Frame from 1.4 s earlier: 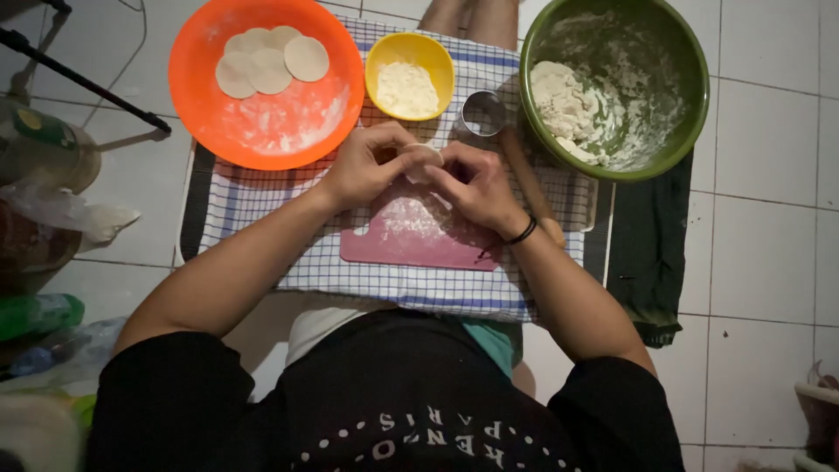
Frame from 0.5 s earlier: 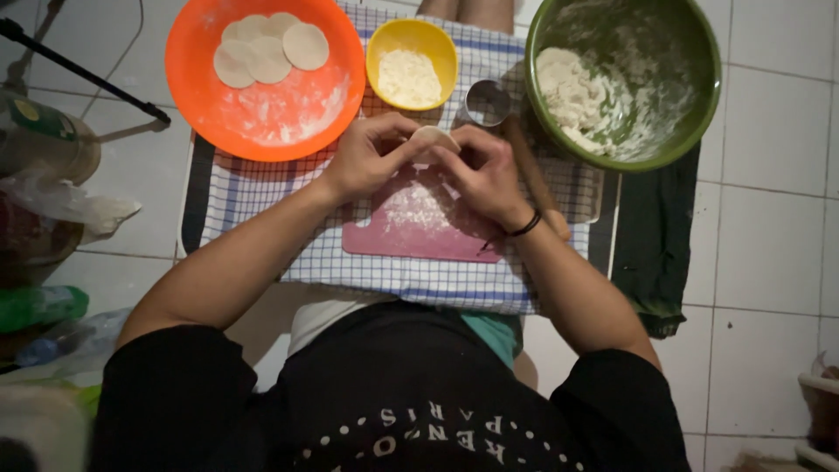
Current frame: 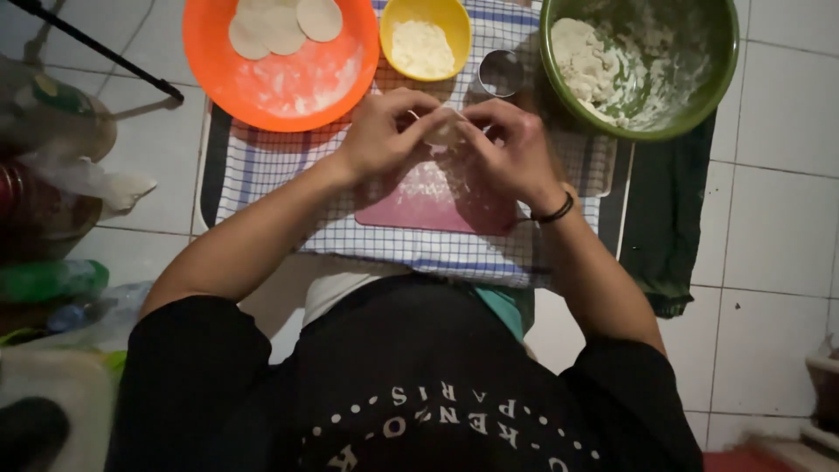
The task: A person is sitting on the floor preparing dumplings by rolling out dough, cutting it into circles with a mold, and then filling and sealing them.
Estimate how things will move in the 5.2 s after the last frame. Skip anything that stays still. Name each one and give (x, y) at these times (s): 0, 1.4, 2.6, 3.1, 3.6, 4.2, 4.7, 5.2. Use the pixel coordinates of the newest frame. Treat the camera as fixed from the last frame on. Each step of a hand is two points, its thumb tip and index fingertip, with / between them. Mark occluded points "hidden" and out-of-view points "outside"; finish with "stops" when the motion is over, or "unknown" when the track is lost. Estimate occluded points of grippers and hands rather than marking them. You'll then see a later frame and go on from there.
small flattened dough piece: (443, 127) (449, 167) (446, 177) stops
wooden rolling pin: (551, 160) (536, 143) (504, 157) (526, 148) (534, 156) stops
left hand: (444, 120)/(444, 114) (447, 179)/(447, 167) (439, 97)/(432, 55) (415, 57)/(413, 49) (418, 63)/(418, 60) (435, 179)/(446, 163) (433, 151)/(438, 140) unknown
right hand: (461, 130)/(459, 118) (535, 165)/(541, 127) (518, 174)/(513, 151) (538, 171)/(538, 147) (543, 184)/(545, 159) stops

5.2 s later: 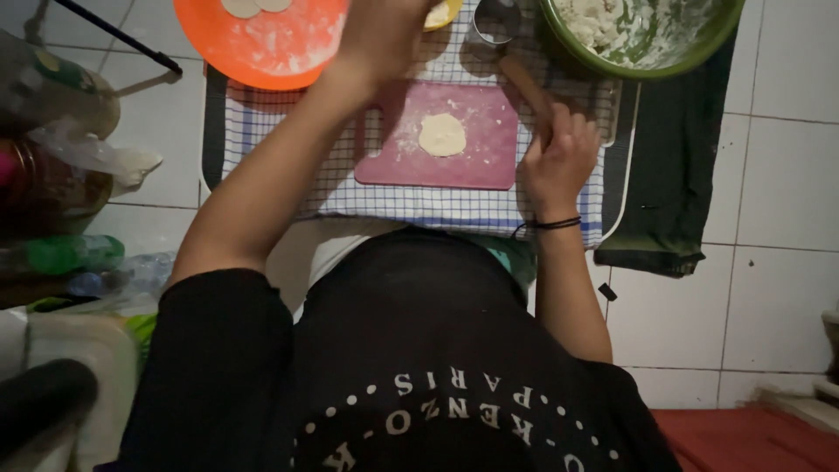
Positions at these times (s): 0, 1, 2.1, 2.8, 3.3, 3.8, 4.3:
wooden rolling pin: (540, 104) (540, 102) (542, 102) (537, 103) (511, 121) (444, 132) (445, 118)
right hand: (546, 131)/(549, 108) (545, 131)/(549, 107) (546, 128)/(550, 102) (537, 130)/(546, 109) (522, 141)/(514, 118) (457, 147)/(461, 118) (455, 133)/(474, 86)

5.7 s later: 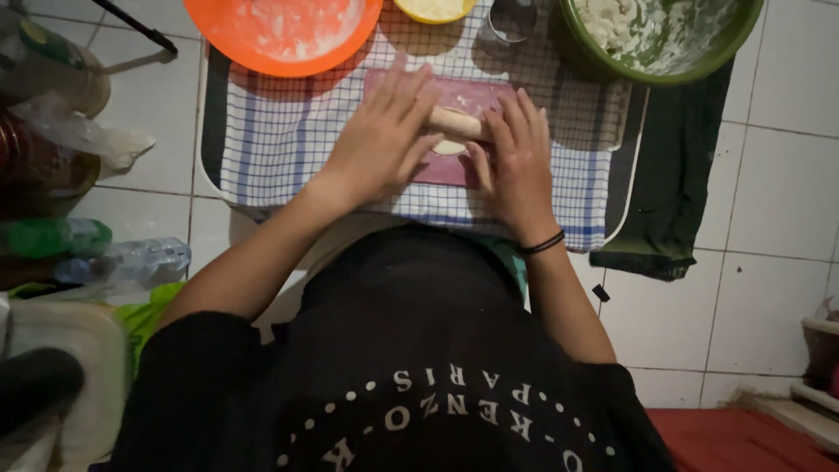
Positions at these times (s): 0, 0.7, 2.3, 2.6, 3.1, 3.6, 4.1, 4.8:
wooden rolling pin: (455, 123) (470, 98) (494, 97) (491, 99) (498, 101) (524, 84) stops
left hand: (439, 138)/(435, 83) (420, 61)/(431, 23) unknown
right hand: (471, 145)/(487, 109) (486, 114)/(490, 84) (508, 116)/(510, 93) (504, 120)/(507, 97) (509, 119)/(509, 99) (537, 112)/(538, 89) stops

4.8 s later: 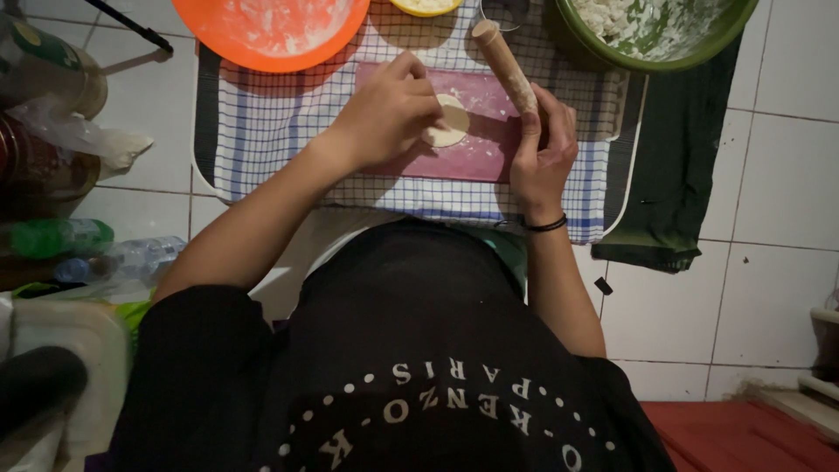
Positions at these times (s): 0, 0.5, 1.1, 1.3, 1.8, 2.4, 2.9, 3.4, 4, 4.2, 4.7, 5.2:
wooden rolling pin: (516, 84) (515, 84) (516, 83) (515, 83) (501, 91) (502, 92) (465, 116) (459, 127) (461, 123) (459, 106) (464, 124) (463, 99)
left hand: (432, 130)/(435, 120) (441, 190)/(439, 135) (444, 194)/(443, 144) (464, 183)/(469, 132) (448, 163)/(454, 117) (437, 160)/(433, 119) (429, 138)/(436, 118) (440, 147)/(430, 94) (441, 155)/(429, 96) (447, 111)/(432, 51) (447, 163)/(433, 101) (436, 121)/(430, 106)
right hand: (529, 111)/(530, 87) (526, 110)/(526, 88) (528, 109)/(528, 86) (526, 109)/(526, 86) (514, 113)/(518, 93) (514, 112)/(517, 92) (488, 133)/(487, 115) (477, 137)/(493, 98) (475, 146)/(494, 98) (482, 105)/(502, 69) (471, 149)/(499, 100) (487, 127)/(491, 95)

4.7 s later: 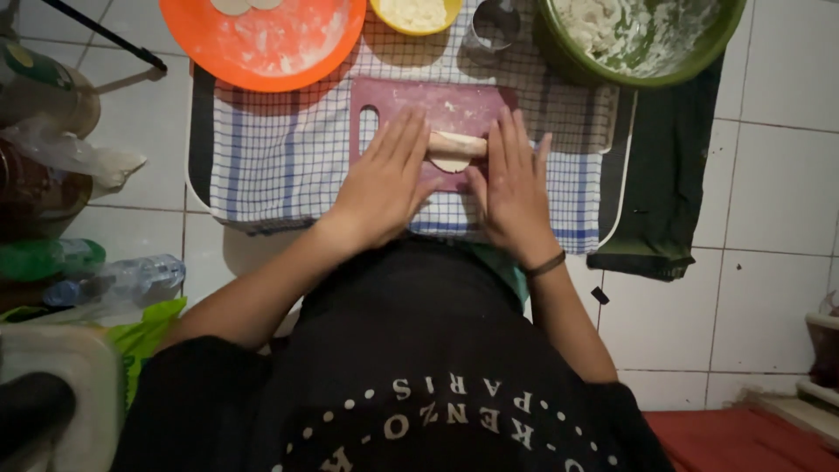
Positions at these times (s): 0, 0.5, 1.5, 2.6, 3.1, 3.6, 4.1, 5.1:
wooden rolling pin: (458, 146) (455, 122) (450, 154) (434, 138) (451, 167) (453, 146) (451, 160) (453, 143)
left hand: (442, 183)/(427, 124) (430, 144)/(423, 130) (420, 195)/(428, 160) (405, 160)/(406, 138) (430, 184)/(429, 167) (432, 140)/(433, 96) (423, 179)/(419, 128) (436, 143)/(427, 88)
right hand: (465, 169)/(491, 122) (479, 148)/(482, 118) (479, 156)/(475, 126) (457, 127)/(452, 104) (475, 167)/(475, 145) (473, 157)/(481, 121) (466, 184)/(486, 136) (475, 144)/(489, 102)

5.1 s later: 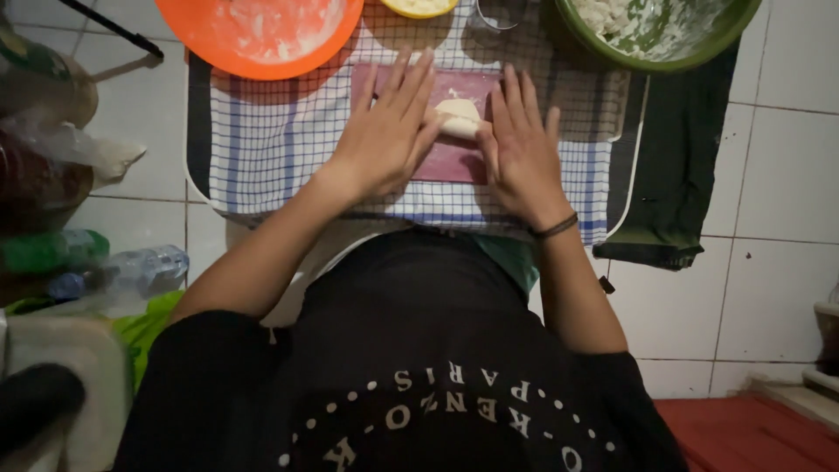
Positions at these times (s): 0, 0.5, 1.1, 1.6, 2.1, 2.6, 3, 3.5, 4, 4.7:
small flattened dough piece: (456, 115) (456, 115) (456, 115) (456, 115) (456, 115) (456, 115) (456, 115) (456, 115) (456, 115) (469, 141)
wooden rolling pin: (458, 126) (454, 158) (461, 159) (459, 150) (458, 119) (459, 144) (460, 116) (462, 139) (486, 118) (565, 102)
left hand: (439, 125)/(430, 67) (410, 157)/(409, 139) (413, 163)/(417, 141) (412, 169)/(426, 134) (433, 124)/(420, 66) (433, 176)/(419, 119) (437, 118)/(425, 60) (429, 139)/(429, 103) (398, 80)/(408, 65) (465, 131)/(458, 112)
right hand: (480, 127)/(496, 83) (495, 173)/(496, 151) (501, 175)/(503, 152) (484, 172)/(496, 135) (480, 127)/(508, 77) (470, 180)/(499, 125) (481, 124)/(503, 75) (499, 153)/(499, 123) (519, 148)/(519, 111) (568, 143)/(576, 112)

